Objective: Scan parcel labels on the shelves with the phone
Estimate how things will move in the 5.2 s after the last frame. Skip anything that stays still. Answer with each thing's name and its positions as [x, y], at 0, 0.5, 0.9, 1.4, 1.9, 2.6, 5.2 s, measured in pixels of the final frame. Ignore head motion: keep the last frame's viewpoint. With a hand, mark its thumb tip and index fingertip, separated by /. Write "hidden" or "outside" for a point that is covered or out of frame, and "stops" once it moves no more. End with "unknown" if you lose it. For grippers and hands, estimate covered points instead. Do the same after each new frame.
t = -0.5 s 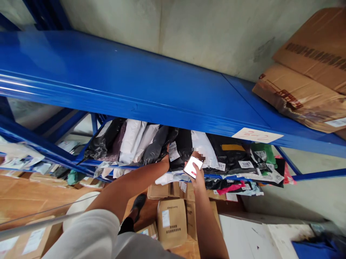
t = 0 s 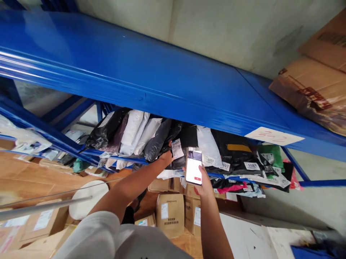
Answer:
smartphone: [194, 166] [175, 158] [174, 159] [173, 159] [174, 159] [200, 188] [171, 155]
black plastic parcel with white label: hidden [177, 135] [176, 134] [175, 134] [176, 139] [178, 145] hidden
right hand: [197, 166]/[196, 161] [182, 155]/[175, 154] [182, 154]/[174, 154] [181, 153]/[172, 154] [178, 163]/[176, 154] [209, 211]/[202, 181] [174, 170]/[175, 149]

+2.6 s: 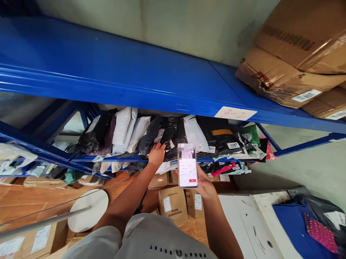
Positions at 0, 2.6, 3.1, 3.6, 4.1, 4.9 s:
smartphone: [188, 166] [161, 145] [169, 148] [193, 164] [195, 180] [147, 146]
dark grey plastic parcel: [150, 136] [150, 136] [149, 135] [148, 134] [146, 132] [129, 129]
pale pink flat parcel: hidden hidden hidden [156, 132] [157, 141] [153, 129]
right hand: [195, 181]/[189, 161] [164, 156]/[163, 140] [171, 161]/[171, 143] [192, 174]/[197, 156] [198, 194]/[198, 172] [154, 141]/[147, 140]

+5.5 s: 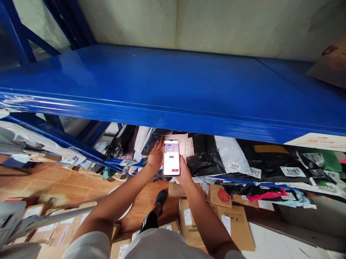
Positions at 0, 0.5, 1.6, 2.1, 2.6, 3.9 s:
smartphone: [171, 158] [174, 159] [206, 181] [207, 183] [222, 199] outside
dark grey plastic parcel: [156, 140] [156, 141] [158, 141] [159, 141] [173, 146] [185, 162]
left hand: [163, 154]/[168, 140] [163, 153]/[167, 141] [165, 154]/[167, 143] [166, 156]/[168, 144] [177, 160]/[180, 155] [197, 174]/[188, 158]
right hand: [180, 154]/[171, 152] [184, 157]/[175, 153] [206, 195]/[208, 172] [210, 200]/[209, 174] [234, 222]/[225, 191] outside/[236, 235]

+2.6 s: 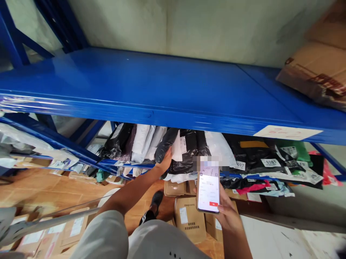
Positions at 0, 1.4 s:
smartphone: [209, 187] [221, 234]
dark grey plastic parcel: [166, 144] [176, 150]
left hand: [170, 157]/[173, 153] [189, 168]/[181, 155]
right hand: [218, 204]/[212, 180] [235, 252]/[220, 216]

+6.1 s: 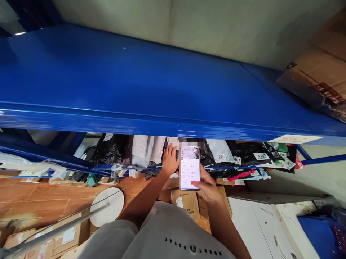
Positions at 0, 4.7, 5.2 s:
smartphone: [190, 168] [142, 158] [144, 161]
right hand: [193, 184]/[192, 159] [150, 152]/[145, 152] [145, 174]/[147, 155]

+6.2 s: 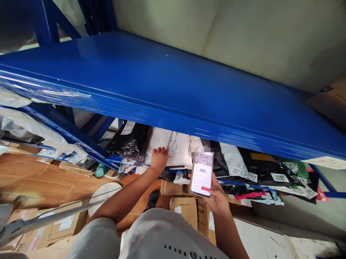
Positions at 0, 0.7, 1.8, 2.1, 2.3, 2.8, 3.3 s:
smartphone: [202, 173] [229, 227] [152, 147] [154, 148] [155, 148] [156, 148] [171, 154]
white plastic parcel: [158, 145] [165, 141] [144, 151] [145, 152] [145, 152] [146, 153] [153, 153]
left hand: [166, 153]/[167, 154] [170, 153]/[167, 148] [141, 139]/[145, 142] [142, 139]/[145, 143] [142, 138]/[143, 144] [143, 138]/[143, 145] [144, 140]/[147, 144]
right hand: [208, 188]/[207, 165] [242, 246]/[227, 207] [160, 142]/[156, 141] [162, 142]/[158, 141] [163, 142]/[159, 141] [159, 153]/[161, 140] [172, 164]/[175, 146]

